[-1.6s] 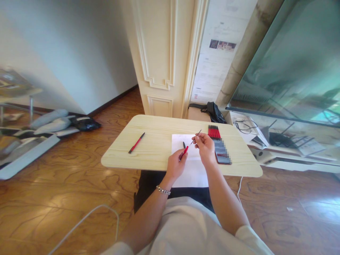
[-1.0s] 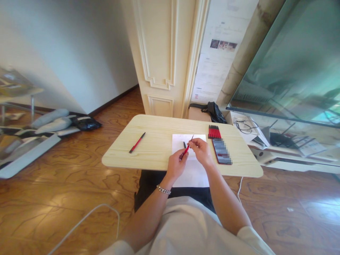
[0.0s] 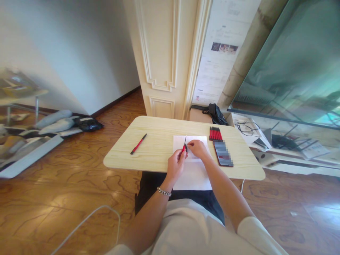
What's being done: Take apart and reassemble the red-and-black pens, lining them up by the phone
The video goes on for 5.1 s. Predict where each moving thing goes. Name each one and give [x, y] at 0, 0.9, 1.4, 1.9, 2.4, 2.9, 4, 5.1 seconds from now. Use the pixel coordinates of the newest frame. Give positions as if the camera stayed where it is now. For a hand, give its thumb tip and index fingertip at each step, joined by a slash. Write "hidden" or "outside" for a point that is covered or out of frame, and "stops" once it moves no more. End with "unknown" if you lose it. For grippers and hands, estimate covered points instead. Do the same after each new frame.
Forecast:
black pen grip tip: [186, 148] [186, 148] [186, 148] [186, 148] [186, 148] [186, 148] [182, 146] [190, 135]
right hand: [188, 145]/[187, 146] [188, 143]/[188, 145] [195, 131]/[194, 130] [193, 133]/[192, 132] [195, 132]/[194, 131] [194, 133]/[193, 132] [183, 146]/[185, 146] [195, 130]/[194, 127]

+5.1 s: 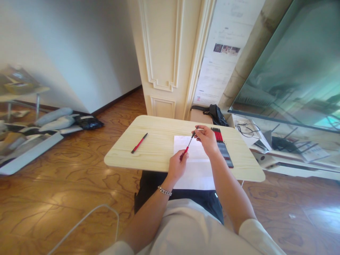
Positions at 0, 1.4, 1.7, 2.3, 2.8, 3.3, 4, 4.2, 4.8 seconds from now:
red-and-black pen: [185, 152] [192, 154] [192, 156] [192, 157] [192, 157] [191, 157] [189, 153] [183, 151] [207, 150]
black pen grip tip: [193, 135] [197, 143] [195, 144] [195, 145] [194, 145] [195, 147] hidden hidden hidden
left hand: [188, 154]/[189, 152] [193, 156]/[193, 158] [194, 156]/[195, 159] [195, 158]/[194, 160] [195, 158]/[195, 161] [195, 160]/[194, 163] [193, 155]/[192, 154] [192, 153]/[192, 151] [188, 158]/[189, 154]
right hand: [196, 130]/[196, 128] [194, 143]/[193, 147] [197, 143]/[193, 144] [194, 146]/[194, 147] [194, 146]/[193, 148] [193, 146]/[193, 149] [199, 148]/[195, 147] [198, 152]/[196, 154] [222, 140]/[213, 142]

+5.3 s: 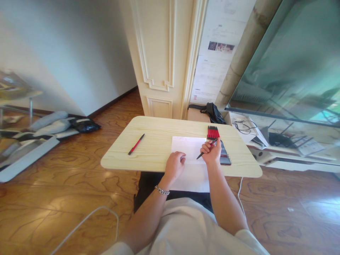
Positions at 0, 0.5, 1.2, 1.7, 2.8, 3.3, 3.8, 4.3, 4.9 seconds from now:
red-and-black pen: [207, 149] [207, 147] [201, 137] [199, 139] [206, 142] [207, 145] [202, 143] [188, 149] [190, 152]
left hand: [184, 158]/[187, 156] [186, 154]/[187, 151] [189, 151]/[187, 145] [190, 151]/[187, 146] [189, 150]/[187, 146] [185, 151]/[185, 148] [194, 158]/[196, 156] [188, 149]/[189, 148] [192, 151]/[191, 152]
right hand: [218, 138]/[211, 143] [213, 133]/[209, 137] [194, 137]/[195, 138] [192, 140]/[191, 142] [203, 134]/[204, 134] [216, 134]/[208, 142] [211, 135]/[210, 135] [198, 151]/[198, 150] [191, 158]/[190, 156]

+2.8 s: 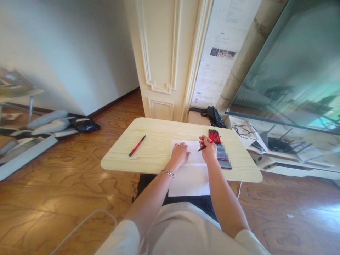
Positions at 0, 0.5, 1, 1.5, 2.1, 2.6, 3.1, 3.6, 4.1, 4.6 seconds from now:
red-and-black pen: [207, 145] [208, 149] [204, 147] [190, 152] [191, 156] [225, 137] [223, 138] stops
left hand: [190, 153]/[188, 149] [186, 154]/[186, 151] [196, 161]/[198, 160] [190, 152]/[191, 151] [194, 154]/[192, 155] [189, 163]/[190, 160] [189, 160]/[190, 157] [189, 157]/[190, 154] [162, 150]/[163, 148] [139, 148]/[138, 150]
right hand: [205, 138]/[205, 138] [218, 138]/[210, 146] [213, 138]/[211, 139] [200, 155]/[199, 154] [193, 162]/[192, 159] [223, 140]/[223, 141] [223, 140]/[223, 140] [221, 139]/[222, 139] [223, 136]/[224, 137] [205, 153]/[204, 153]

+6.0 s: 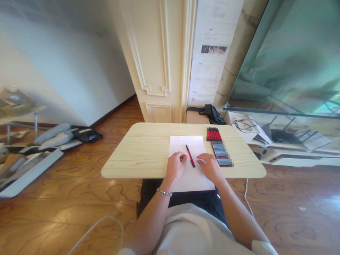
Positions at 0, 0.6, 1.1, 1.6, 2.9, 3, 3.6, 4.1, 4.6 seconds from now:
red-and-black pen: [190, 156] [189, 156] [188, 153] [189, 156] [190, 165] [189, 165] [189, 166] [188, 165] [188, 168]
left hand: [186, 156]/[187, 157] [182, 159]/[183, 160] [189, 156]/[191, 159] [193, 157]/[193, 162] [192, 158]/[194, 160] [191, 159]/[193, 159] [191, 160]/[192, 159] stops
right hand: [199, 160]/[196, 158] [184, 152]/[190, 150] [190, 147]/[187, 150] [190, 142]/[187, 146] [191, 147]/[189, 149] [191, 147]/[188, 148] [190, 149]/[189, 148] [192, 149]/[189, 146] [196, 140]/[194, 137]

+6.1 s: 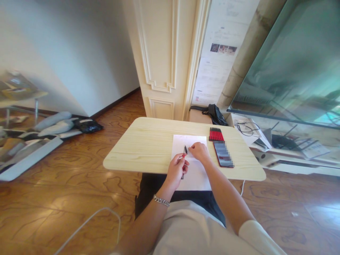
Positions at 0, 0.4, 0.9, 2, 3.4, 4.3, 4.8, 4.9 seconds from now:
red-and-black pen: [183, 165] [184, 166] [186, 168] [190, 165] [191, 166] [200, 150] stops
thin pen refill: [184, 149] [184, 150] [196, 143] [192, 149] stops
right hand: [190, 148]/[191, 151] [190, 145]/[189, 149] [196, 141]/[194, 144] [193, 154]/[189, 158] [199, 145]/[197, 147] [201, 149]/[200, 149] [206, 148]/[204, 149] [209, 148]/[206, 149]

